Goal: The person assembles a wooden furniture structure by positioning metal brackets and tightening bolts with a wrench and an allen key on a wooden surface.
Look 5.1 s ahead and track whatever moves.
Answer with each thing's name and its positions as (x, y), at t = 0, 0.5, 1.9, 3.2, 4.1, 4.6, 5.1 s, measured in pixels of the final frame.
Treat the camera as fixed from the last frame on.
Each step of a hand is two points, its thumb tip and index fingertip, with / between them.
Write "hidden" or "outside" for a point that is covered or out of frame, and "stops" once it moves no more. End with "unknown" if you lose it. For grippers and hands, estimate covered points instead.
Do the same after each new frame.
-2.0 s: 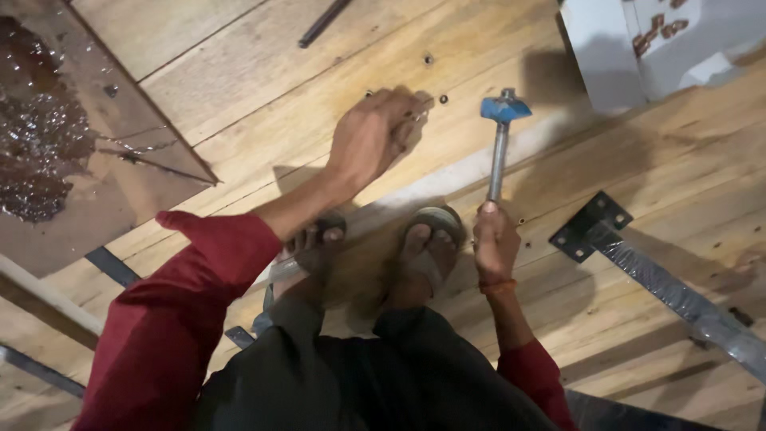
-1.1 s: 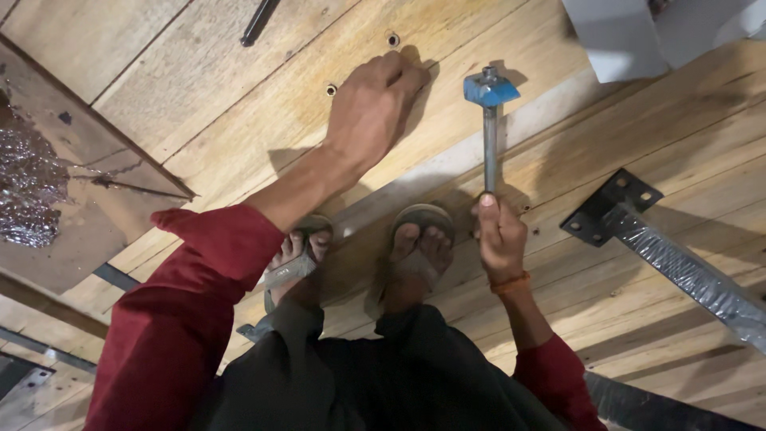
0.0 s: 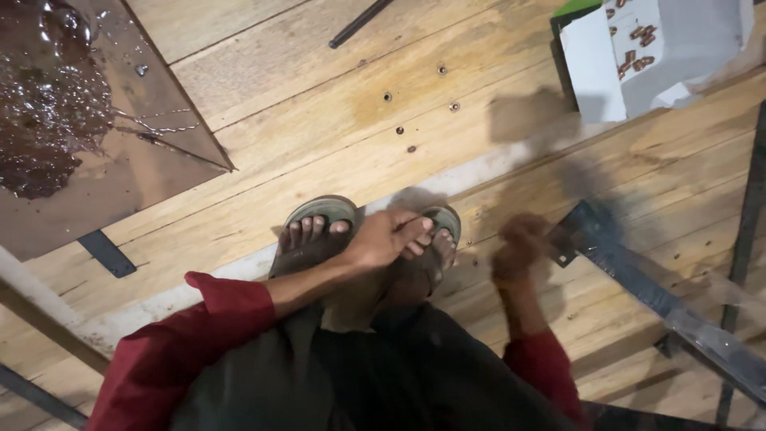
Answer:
blue-headed hammer: hidden hidden (520, 163) (482, 183) (450, 171) (436, 178) (448, 190)
left hand: (426, 226)/(425, 230) (425, 239)/(426, 232) (395, 178)/(398, 169) (373, 145)/(381, 120) (318, 144)/(316, 125) (318, 144)/(313, 126) (332, 156)/(331, 143)
right hand: (494, 211)/(494, 208) (518, 222)/(514, 214) (496, 217)/(488, 221) (492, 227)/(482, 234) (478, 221)/(479, 224) (466, 208)/(464, 208) (474, 225)/(476, 225)

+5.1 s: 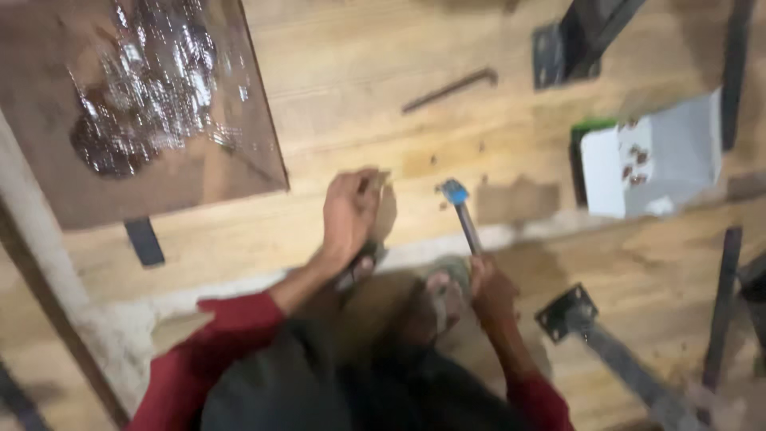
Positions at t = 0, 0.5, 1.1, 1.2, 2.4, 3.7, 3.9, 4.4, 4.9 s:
blue-headed hammer: (464, 220) (443, 212) (500, 318) (490, 328) (478, 345) stops
large allen key: (450, 89) (450, 89) (473, 54) (480, 53) (499, 171) (500, 200) (475, 208) (451, 194) (480, 178)
white and green cardboard box of inserts: (649, 158) (649, 158) (649, 158) (649, 158) (649, 158) (649, 158) (649, 158) (649, 158) (672, 143)
left hand: (377, 172)/(377, 160) (380, 162)/(378, 145) (416, 86)/(427, 58) (424, 87)/(431, 62) (415, 261)/(419, 261) (405, 251)/(409, 246) (399, 239)/(405, 230) (413, 244)/(417, 218) (425, 217)/(429, 200)
right hand: (480, 257)/(480, 258) (472, 254)/(471, 251) (489, 351)/(487, 352) (483, 357)/(486, 356) (493, 175)/(492, 161) (502, 224)/(506, 230) (464, 232)/(464, 246) (426, 215)/(428, 225) (596, 188)/(637, 190)

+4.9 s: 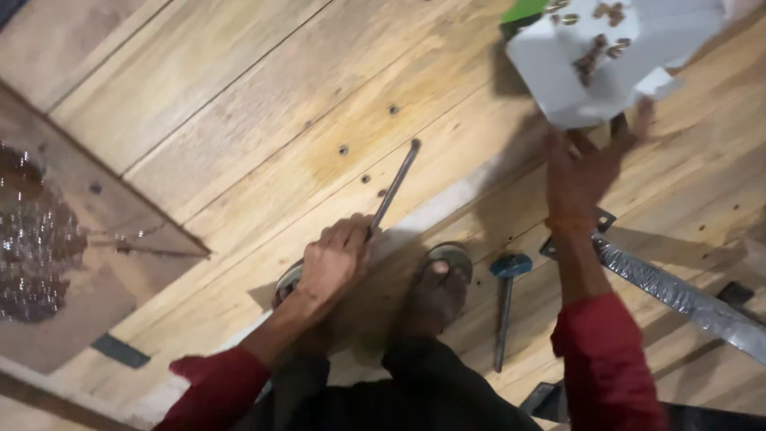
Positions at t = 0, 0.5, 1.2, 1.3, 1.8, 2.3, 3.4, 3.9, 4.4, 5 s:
large allen key: (394, 188) (402, 173) (322, 126) (323, 104) (383, 47) (398, 80) (454, 150) (412, 190) (411, 184) (354, 118)
white and green cardboard box of inserts: (610, 50) (614, 16) outside stops
left hand: (369, 239)/(364, 219) (367, 231)/(370, 201) (308, 138)/(310, 124) (314, 110)/(305, 97) (297, 88)/(293, 87) (332, 209)/(330, 196) (353, 277)/(358, 265) (385, 255)/(384, 229) (408, 239)/(398, 216) (334, 127)/(341, 108)
right hand: (552, 123)/(606, 103) (587, 12)/outside (343, 132)/(336, 121) (347, 114)/(336, 99) (384, 51)/(379, 37) (417, 98)/(389, 48) (456, 163)/(468, 152) (403, 231)/(406, 214) (411, 217)/(405, 203) (372, 122)/(363, 119)

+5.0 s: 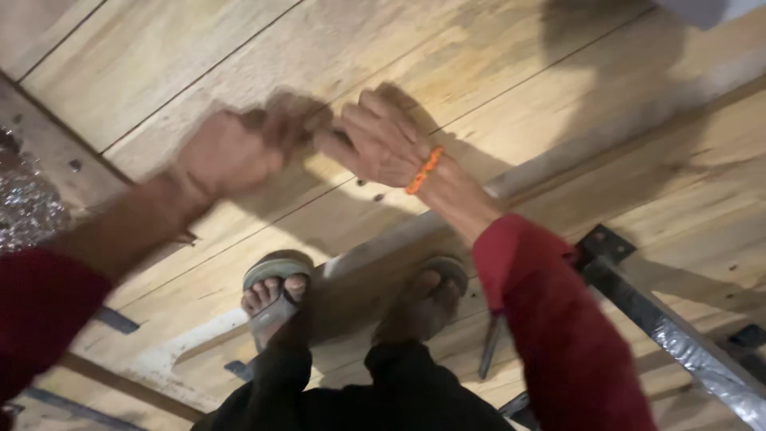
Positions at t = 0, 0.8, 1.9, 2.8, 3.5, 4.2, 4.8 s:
large allen key: (323, 129) (407, 92) (441, 99) (464, 127) (436, 99) (425, 80) (459, 98)
left hand: (301, 137)/(311, 115) (283, 216)/(281, 200) (339, 253)/(340, 240) (348, 291)/(358, 269) (346, 286)/(362, 265) (352, 292)/(359, 273) (352, 294)/(357, 277)
right hand: (341, 137)/(331, 134) (432, 105)/(382, 69) (431, 118)/(467, 57) (447, 145)/(470, 126) (461, 110)/(443, 92) (449, 69)/(434, 73) (492, 112)/(504, 108)

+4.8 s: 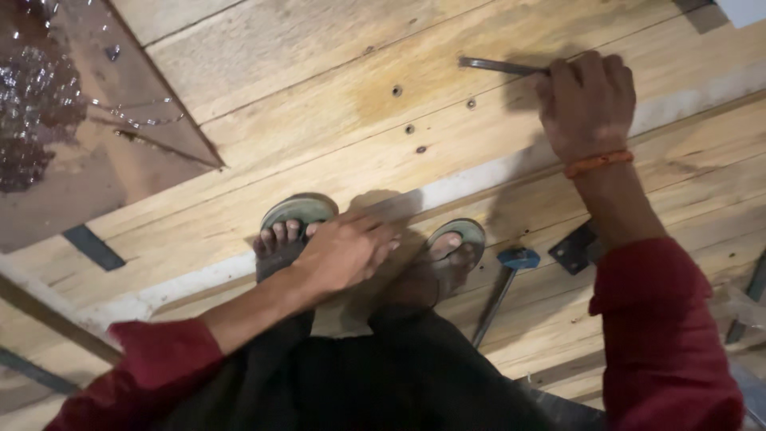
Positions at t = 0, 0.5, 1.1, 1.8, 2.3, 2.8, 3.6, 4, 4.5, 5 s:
large allen key: (517, 68) (457, 113) (442, 103) outside outside outside (509, 59) (490, 99) (454, 122) (457, 85)
left hand: (386, 247)/(391, 233) (409, 210)/(414, 181) (401, 194)/(403, 163) outside outside (400, 107)/(396, 97) (419, 216)/(421, 206) (383, 217)/(385, 209) (431, 198)/(431, 165) (402, 169)/(397, 154)
right hand: (548, 84)/(557, 82) (452, 150)/(464, 119) (427, 153)/(422, 136) outside outside (501, 15)/outside (513, 70)/(543, 64) (487, 122)/(501, 125) (440, 155)/(452, 157) (421, 137)/(423, 126)

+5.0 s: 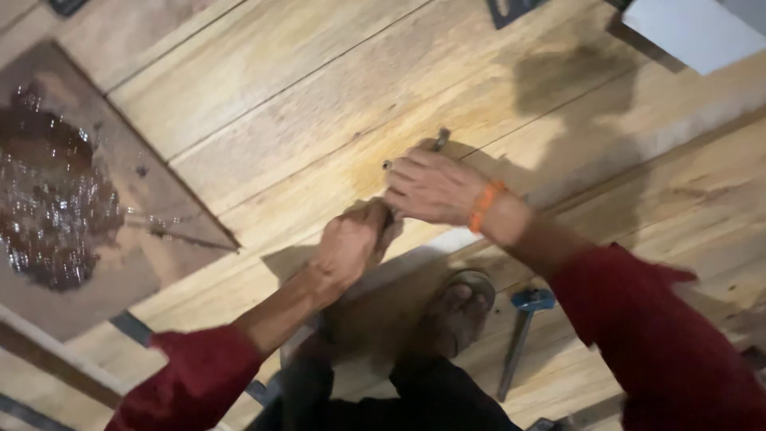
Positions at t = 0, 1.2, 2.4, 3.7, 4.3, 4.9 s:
large allen key: (429, 156) (438, 86) (484, 103) (477, 121) (443, 188) (451, 147)
left hand: (389, 227)/(384, 214) (327, 189)/(328, 180) (392, 257)/(398, 242) (386, 300)/(390, 290) stops
right hand: (401, 201)/(401, 192) (457, 100)/(424, 52) (477, 121)/(518, 93) (491, 126)/(492, 119) (449, 192)/(441, 180) (445, 160)/(422, 160)

